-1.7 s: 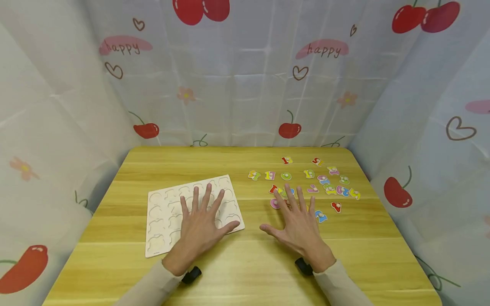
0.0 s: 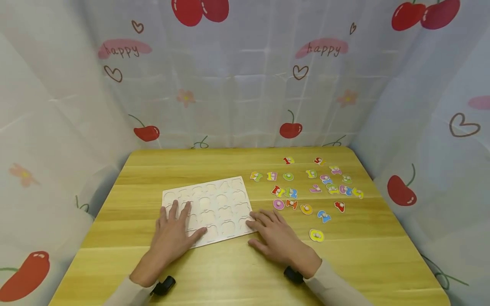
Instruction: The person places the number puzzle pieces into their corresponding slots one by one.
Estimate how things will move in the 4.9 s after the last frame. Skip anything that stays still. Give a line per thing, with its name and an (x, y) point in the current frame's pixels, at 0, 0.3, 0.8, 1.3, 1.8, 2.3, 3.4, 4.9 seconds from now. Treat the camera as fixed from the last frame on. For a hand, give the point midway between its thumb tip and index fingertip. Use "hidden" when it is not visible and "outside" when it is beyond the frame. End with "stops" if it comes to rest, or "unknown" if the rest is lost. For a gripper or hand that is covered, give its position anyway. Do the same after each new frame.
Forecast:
white number puzzle board: (207, 211) (218, 209) (223, 210) (229, 209) (235, 207) stops
pink number 0 piece: (279, 205) (279, 205) (279, 205) (279, 205) (279, 205) (280, 203) (220, 189) (199, 188)
left hand: (200, 216) (205, 217) (209, 220) (214, 219) (217, 217) (205, 220) stops
right hand: (250, 232) (259, 231) (263, 230) (269, 229) (280, 217) (282, 204) (221, 189) (218, 185)

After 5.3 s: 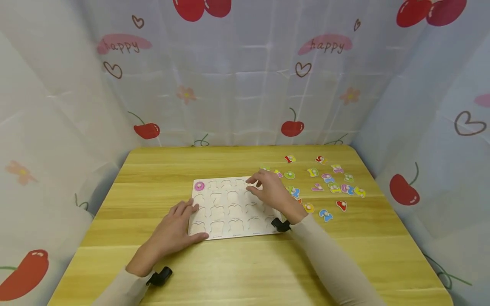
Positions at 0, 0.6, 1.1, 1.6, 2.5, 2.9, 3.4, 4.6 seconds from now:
orange number 1 piece: (299, 201) (299, 201) (299, 201) (299, 201) (295, 199) (285, 194) (238, 187) (213, 185)
right hand: (249, 187) (289, 198) (307, 203) (308, 216) (297, 199) (285, 193) (238, 187) (218, 186)

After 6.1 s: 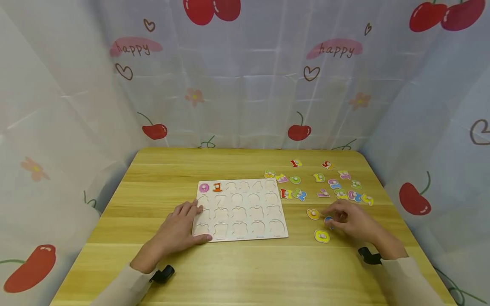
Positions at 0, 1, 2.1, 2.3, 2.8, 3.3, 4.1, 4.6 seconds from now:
blue number 2 piece: (328, 221) (330, 221) (278, 197) (266, 195) (237, 189) (230, 187) stops
right hand: (326, 219) (330, 221) (282, 197) (268, 194) (239, 188) (232, 186) (237, 187) (264, 179)

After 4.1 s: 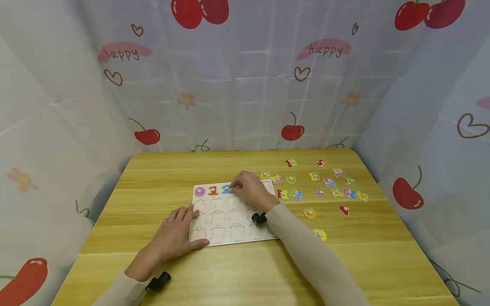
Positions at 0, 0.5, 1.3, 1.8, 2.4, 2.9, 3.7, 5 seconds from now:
green number 3 piece: (351, 181) (351, 181) (350, 182) (350, 182) (349, 182) (336, 171) (274, 182) (240, 188)
right hand: (233, 189) (260, 180) (342, 174) (352, 179) (353, 178) (340, 169) (274, 180) (241, 189)

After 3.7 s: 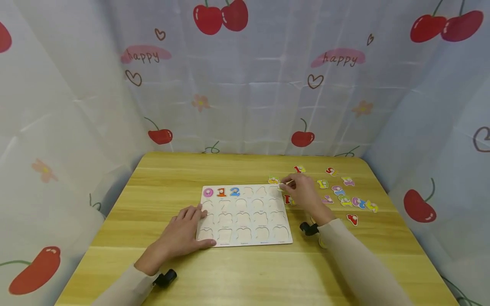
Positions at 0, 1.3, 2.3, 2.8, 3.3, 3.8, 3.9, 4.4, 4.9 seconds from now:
green number 3 piece: (283, 186) (249, 190) stops
red number 4 piece: (353, 219) (353, 219) (353, 219) (353, 219) (353, 219) (352, 218) (352, 219) (347, 216) (333, 208)
right hand: (283, 185) (249, 192) (283, 192) (317, 203) (346, 217) (353, 220) (354, 220) (350, 219) (336, 210)

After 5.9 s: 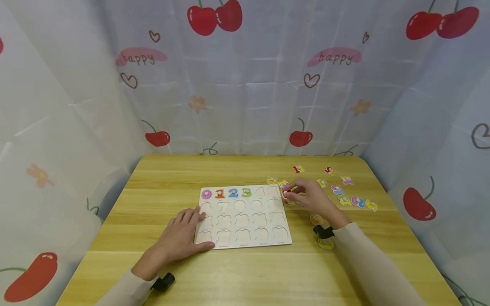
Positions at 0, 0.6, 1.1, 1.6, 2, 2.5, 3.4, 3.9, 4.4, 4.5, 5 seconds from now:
red number 4 piece: (285, 190) (263, 192) stops
yellow rounded number piece: (325, 243) (325, 243) (325, 243) (325, 243) (325, 243) (325, 243) (325, 243) (325, 242) (328, 234) stops
right hand: (286, 194) (264, 191) (260, 192) (259, 193) (259, 193) (267, 191) (313, 209) (322, 234) (324, 228) (324, 227) (340, 212)

